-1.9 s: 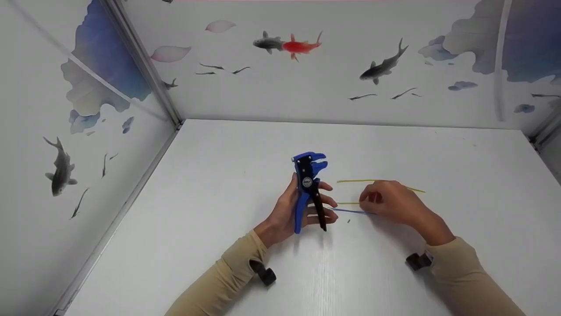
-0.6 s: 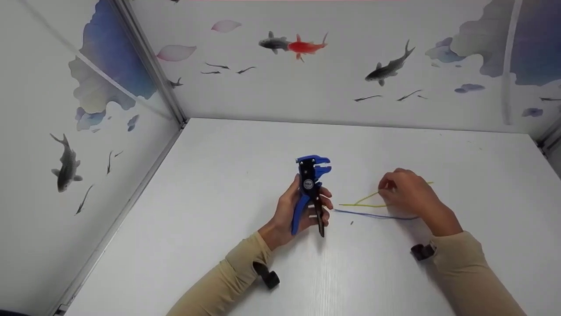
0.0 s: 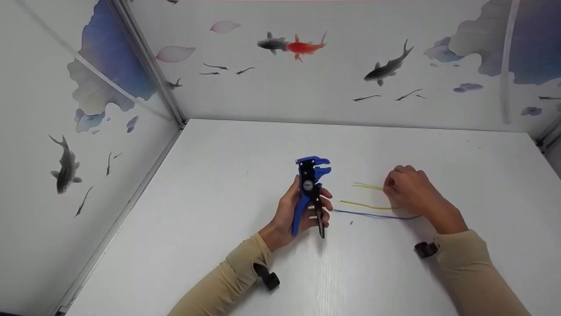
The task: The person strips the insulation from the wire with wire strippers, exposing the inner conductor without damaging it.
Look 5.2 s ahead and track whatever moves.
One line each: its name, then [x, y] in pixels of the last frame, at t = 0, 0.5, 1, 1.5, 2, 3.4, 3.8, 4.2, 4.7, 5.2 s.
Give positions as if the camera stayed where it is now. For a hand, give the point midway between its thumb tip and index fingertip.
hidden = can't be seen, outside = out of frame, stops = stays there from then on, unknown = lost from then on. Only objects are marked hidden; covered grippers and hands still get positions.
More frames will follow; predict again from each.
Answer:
yellow wire: [381, 188] [381, 168] [372, 164] [371, 170] [368, 171] [358, 178] stops
left hand: [318, 186] [320, 187] [322, 191] [321, 196] [319, 197] [313, 198] [312, 198] stops
right hand: [389, 190] [387, 172] [374, 169] [372, 174] [367, 176] [360, 184] [359, 185] stops

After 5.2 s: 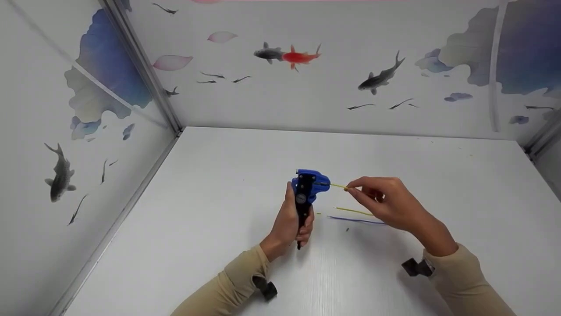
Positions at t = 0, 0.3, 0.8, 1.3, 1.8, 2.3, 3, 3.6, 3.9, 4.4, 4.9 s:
yellow wire: [352, 188] [352, 187] [352, 187] [356, 184] [359, 185] [364, 186] [364, 190] [365, 194] [366, 195] [366, 200] [364, 203]
left hand: [304, 205] [304, 205] [306, 205] [303, 203] [306, 203] [309, 202] [308, 198] [309, 195] [310, 194] [301, 190] [305, 197]
right hand: [351, 195] [352, 195] [352, 194] [356, 192] [356, 191] [357, 191] [358, 194] [361, 196] [364, 197] [365, 203] [366, 206]

